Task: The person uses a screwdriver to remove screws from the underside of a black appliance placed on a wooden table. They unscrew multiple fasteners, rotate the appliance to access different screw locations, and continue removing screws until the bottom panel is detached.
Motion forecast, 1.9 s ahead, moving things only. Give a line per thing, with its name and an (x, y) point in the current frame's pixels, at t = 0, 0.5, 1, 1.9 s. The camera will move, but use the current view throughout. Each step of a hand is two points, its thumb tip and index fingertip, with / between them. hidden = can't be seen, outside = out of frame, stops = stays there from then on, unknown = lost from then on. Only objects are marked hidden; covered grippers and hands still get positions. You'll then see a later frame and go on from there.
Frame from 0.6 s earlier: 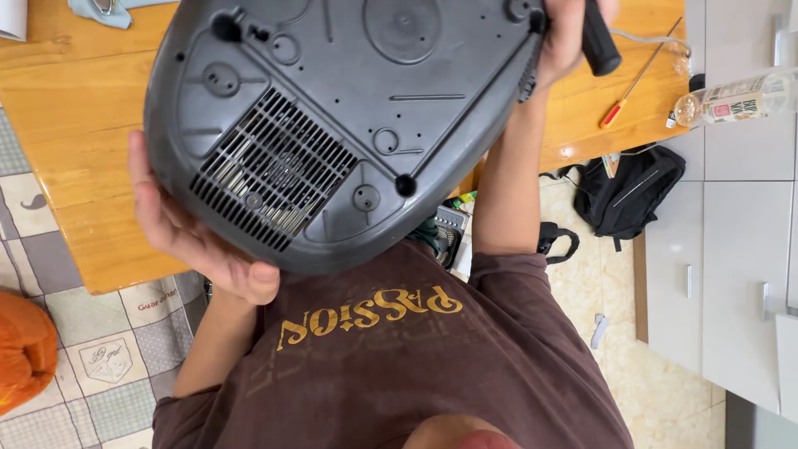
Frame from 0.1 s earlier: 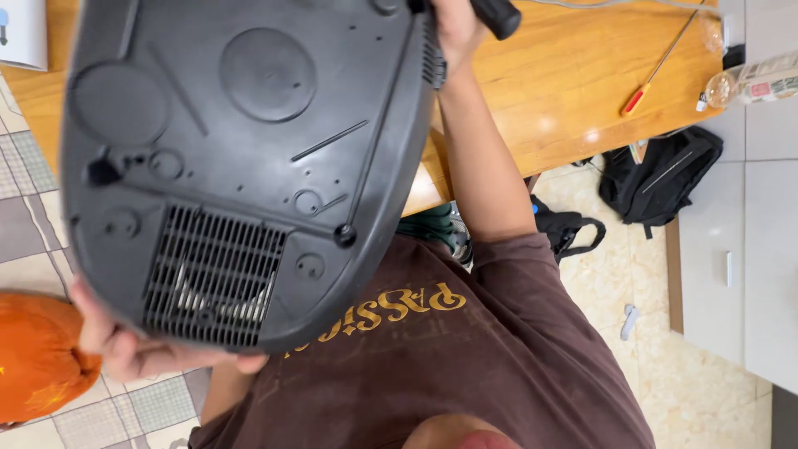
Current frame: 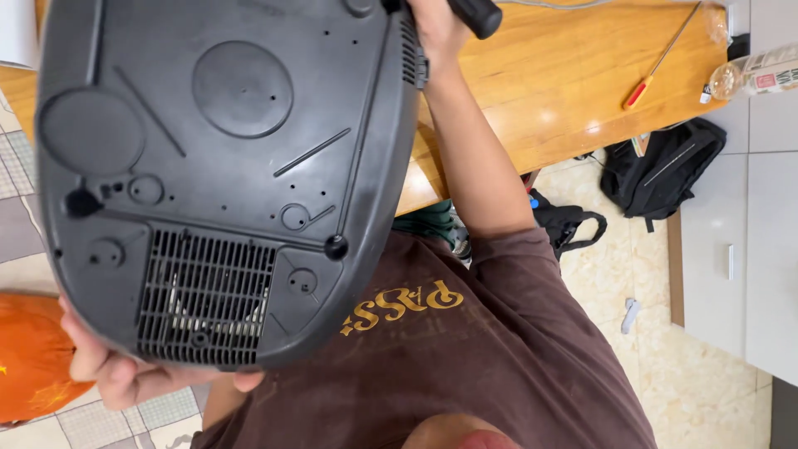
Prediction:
black plastic appliance: (231, 156) (254, 160) (289, 163) (272, 174)
black-handled screwdriver: (475, 14) (464, 193) (373, 289) (192, 294)
left hand: (254, 381)/(122, 359) (298, 383)/(178, 366) outside/(295, 374) (179, 381)/(166, 333)
right hand: outside/(504, 13) (416, 248)/(407, 252) (282, 432)/(293, 375) (269, 310)/(236, 317)

